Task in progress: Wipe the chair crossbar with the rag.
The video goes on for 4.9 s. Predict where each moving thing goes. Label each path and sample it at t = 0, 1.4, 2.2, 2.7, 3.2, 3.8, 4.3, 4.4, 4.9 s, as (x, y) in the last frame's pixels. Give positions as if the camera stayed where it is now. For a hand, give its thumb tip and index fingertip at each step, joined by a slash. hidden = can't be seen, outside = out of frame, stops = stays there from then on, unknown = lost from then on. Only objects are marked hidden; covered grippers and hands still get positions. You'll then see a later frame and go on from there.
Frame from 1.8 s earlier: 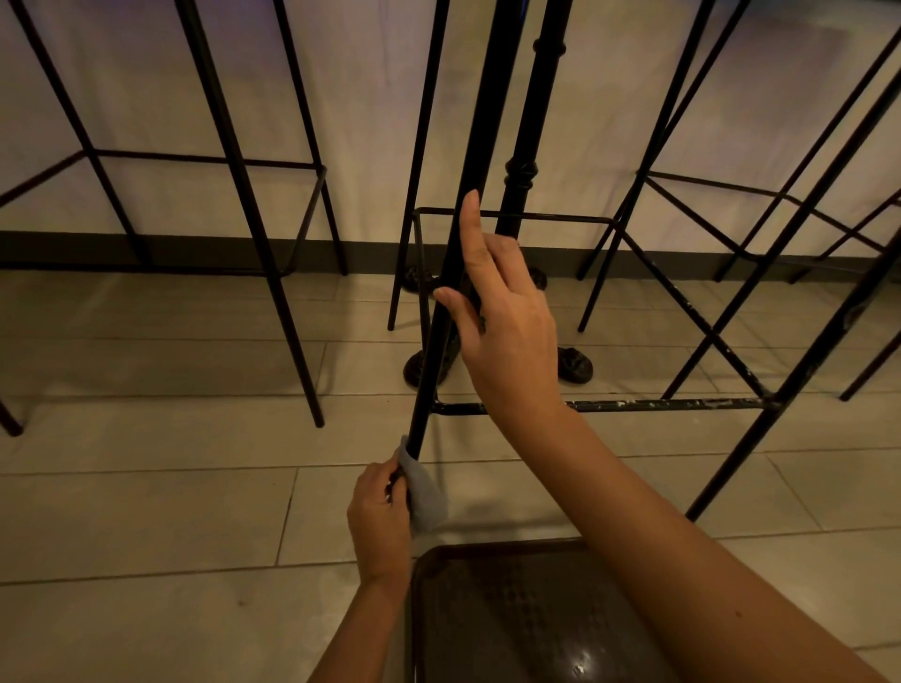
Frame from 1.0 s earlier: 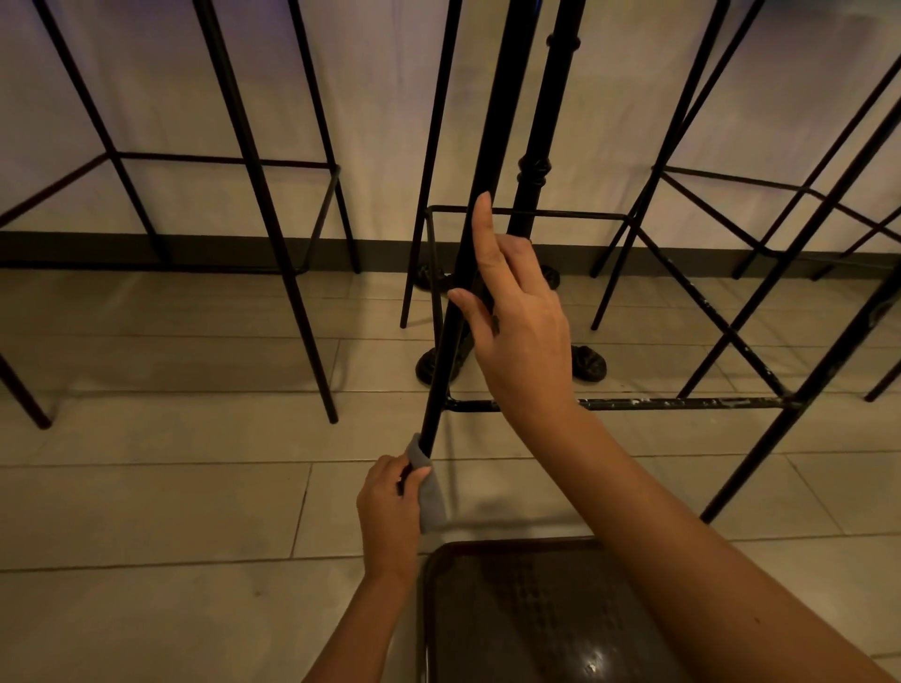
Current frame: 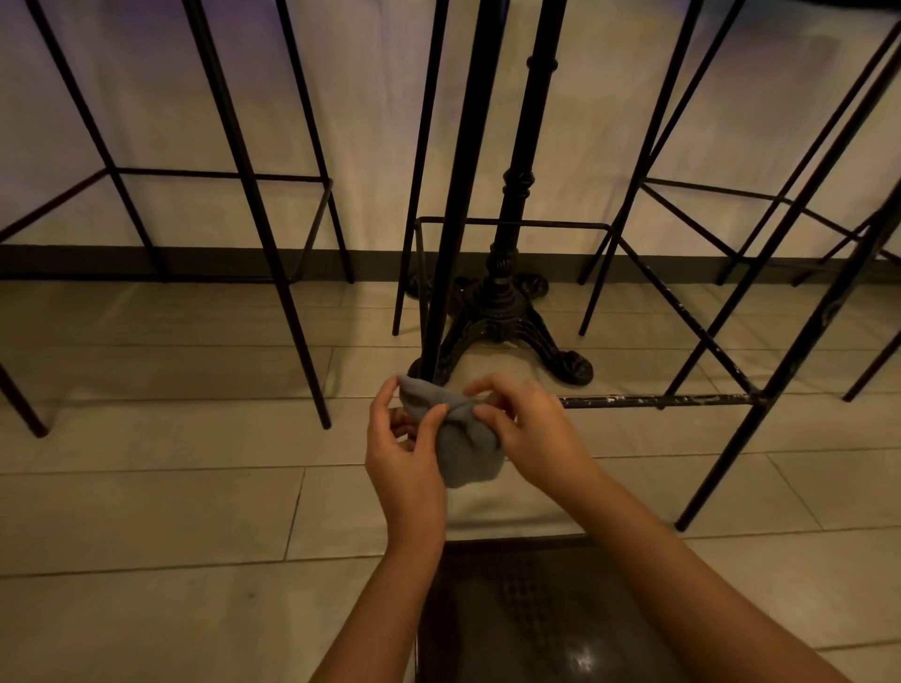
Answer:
grey rag: (460, 435) (455, 415) (464, 410) (480, 409) (504, 410) (504, 410) (526, 409) (526, 409) (552, 409)
left hand: (437, 404)/(400, 370) (423, 404)/(409, 355) (424, 396)/(415, 345) (422, 397)/(412, 350) (421, 399)/(411, 348) (426, 404)/(416, 352) (477, 420)/(470, 383) (472, 412)/(469, 383) (484, 411)/(482, 393)
right hand: (473, 402)/(458, 389) (450, 415)/(437, 373) (483, 426)/(464, 396) (492, 399)/(488, 379) (514, 413)/(510, 399) (514, 408)/(511, 403) (542, 405)/(528, 385) (544, 398)/(532, 382) (567, 399)/(557, 385)

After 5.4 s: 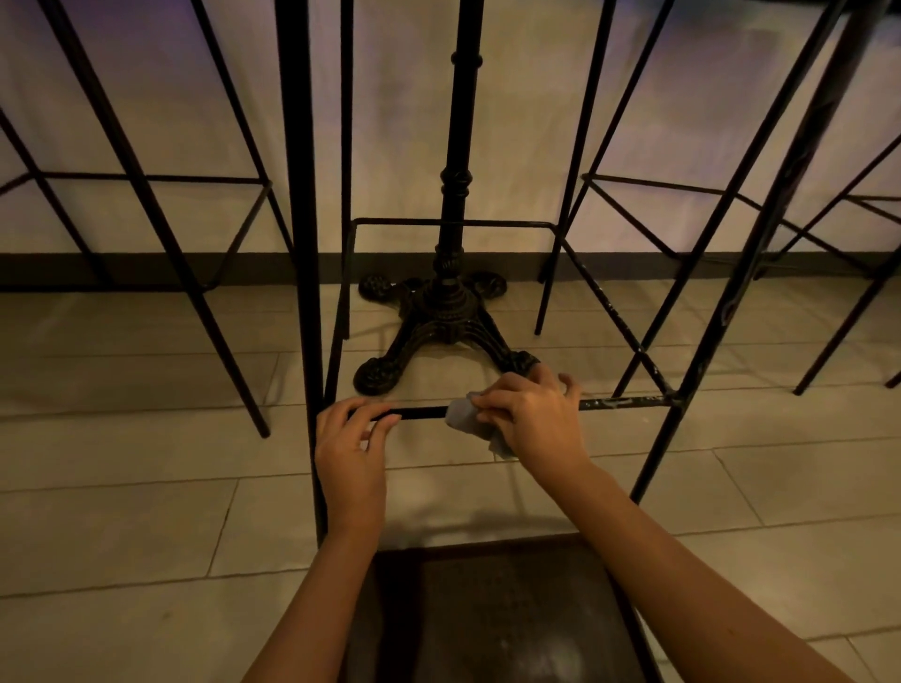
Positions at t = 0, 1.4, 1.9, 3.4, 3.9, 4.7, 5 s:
grey rag: (469, 418) (523, 414) (520, 415) (548, 411) (566, 408) (589, 409) (613, 410)
left hand: (394, 415)/(393, 402) (398, 418)/(395, 404) (451, 413)/(442, 408) (490, 414)/(484, 405) (523, 406)/(520, 403) stops
right hand: (482, 422)/(474, 410) (539, 419)/(535, 404) (538, 416)/(534, 405) (569, 435)/(562, 404) (580, 433)/(577, 399) (604, 440)/(601, 398) (634, 439)/(628, 398)

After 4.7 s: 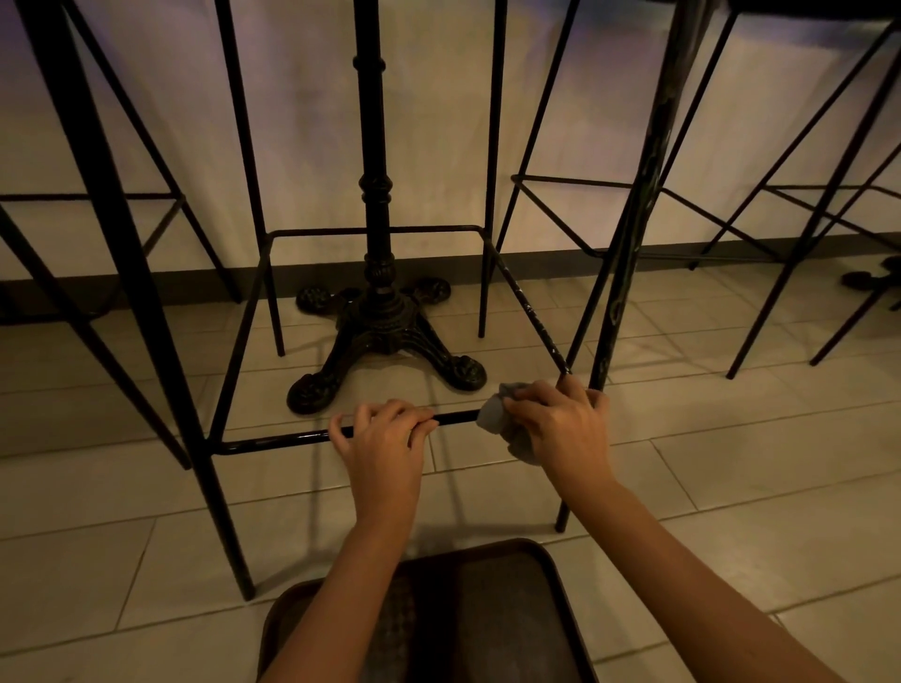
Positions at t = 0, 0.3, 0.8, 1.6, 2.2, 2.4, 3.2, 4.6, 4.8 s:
grey rag: (500, 415) (525, 414) (537, 412) (528, 414) (542, 413) (540, 412) (556, 422) (592, 308) (575, 296)
left hand: (432, 421)/(430, 416) (434, 420)/(432, 418) (459, 420)/(459, 414) (459, 415)/(460, 413) (485, 405)/(482, 402) (490, 401)/(486, 403) (518, 393)/(506, 392) (552, 268)/(565, 263) (543, 262)/(542, 262)
right hand: (517, 446)/(510, 404) (547, 443)/(537, 402) (559, 427)/(545, 391) (547, 439)/(535, 391) (568, 476)/(556, 413) (566, 474)/(556, 417) (583, 470)/(577, 423) (603, 270)/(593, 253) (590, 262)/(585, 235)

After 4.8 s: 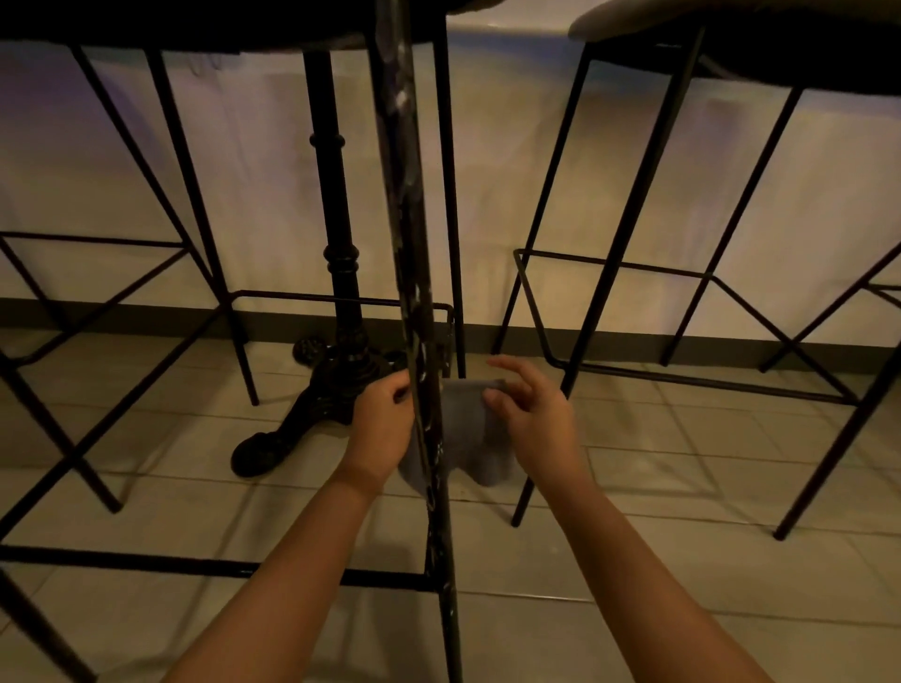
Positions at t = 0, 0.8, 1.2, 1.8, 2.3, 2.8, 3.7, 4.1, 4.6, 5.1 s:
grey rag: (465, 431) (446, 402) (444, 382) (450, 387) (455, 383) (440, 373) (436, 347) (436, 354) (441, 364) (439, 367)
left hand: (433, 381)/(438, 379) (437, 355)/(443, 345) (435, 344)/(429, 334) (448, 365)/(442, 351) (448, 375)/(439, 364) (432, 364)/(416, 346) (457, 407)/(438, 381) (459, 400)/(442, 380) (455, 406)/(442, 381) (452, 410)/(432, 380)
right hand: (488, 392)/(486, 356) (472, 368)/(481, 322) (467, 352)/(472, 318) (458, 367)/(455, 350) (471, 352)/(470, 337) (434, 361)/(440, 363) (438, 332)/(445, 329) (439, 333)/(446, 330) (437, 344)/(438, 340) (438, 348)/(442, 333)

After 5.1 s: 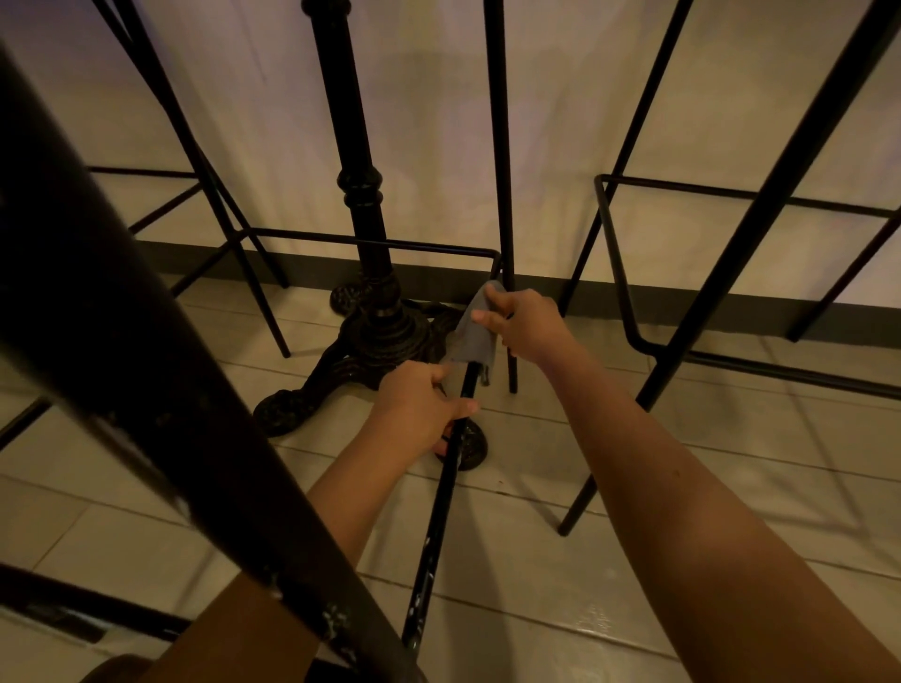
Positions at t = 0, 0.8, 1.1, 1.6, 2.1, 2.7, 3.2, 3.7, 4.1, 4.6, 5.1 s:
grey rag: (473, 335) (473, 363) (470, 370) (485, 354) (482, 368) (480, 380) (469, 430) (469, 447) (475, 436) (472, 442) (468, 447)
left hand: (479, 404)/(458, 356) (477, 408)/(458, 353) (476, 408)/(454, 366) (487, 363)/(476, 330) (482, 377)/(473, 347) (481, 386)/(472, 354) (478, 426)/(467, 380) (478, 441)/(468, 392) (478, 431)/(470, 389) (471, 428)/(467, 391) (472, 435)/(467, 395)
right hand: (471, 311)/(481, 289) (466, 336)/(475, 317) (462, 352)/(476, 346) (489, 299)/(489, 287) (475, 302)/(483, 302) (477, 308)/(484, 300) (479, 307)/(485, 292) (479, 307)/(486, 291) (475, 320)/(484, 303) (465, 352)/(476, 329) (465, 354)/(476, 333)

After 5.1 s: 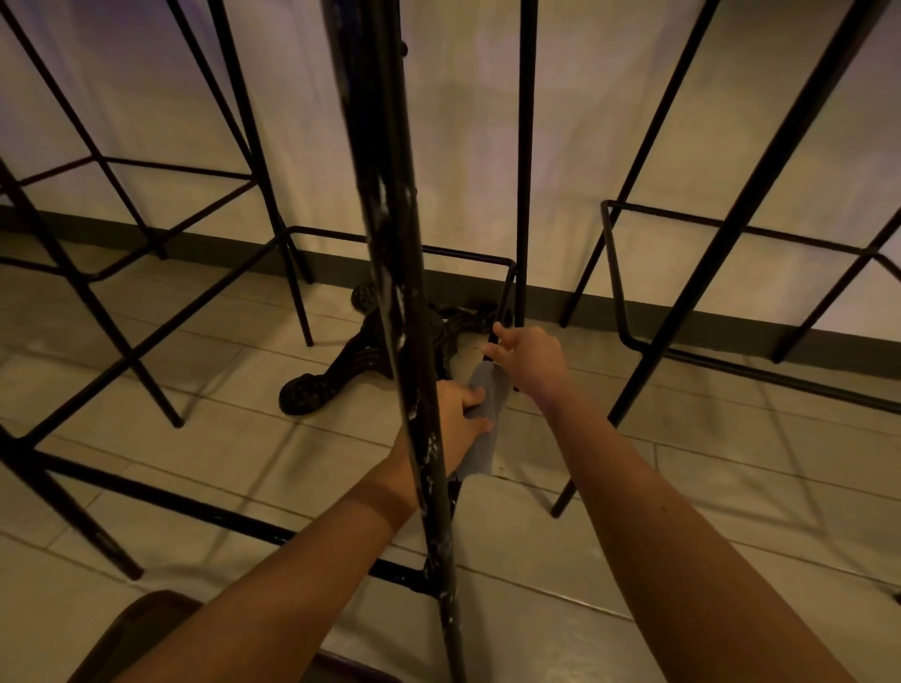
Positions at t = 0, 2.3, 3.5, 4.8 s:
grey rag: (484, 414) (471, 509) (447, 531) (429, 525)
left hand: (489, 403)/(486, 373) (459, 497)/(465, 504) (454, 512)/(465, 489) (444, 522)/(456, 450)
right hand: (484, 342)/(492, 327) (485, 342)/(495, 327) (468, 400)/(476, 388) (463, 495)/(467, 448)

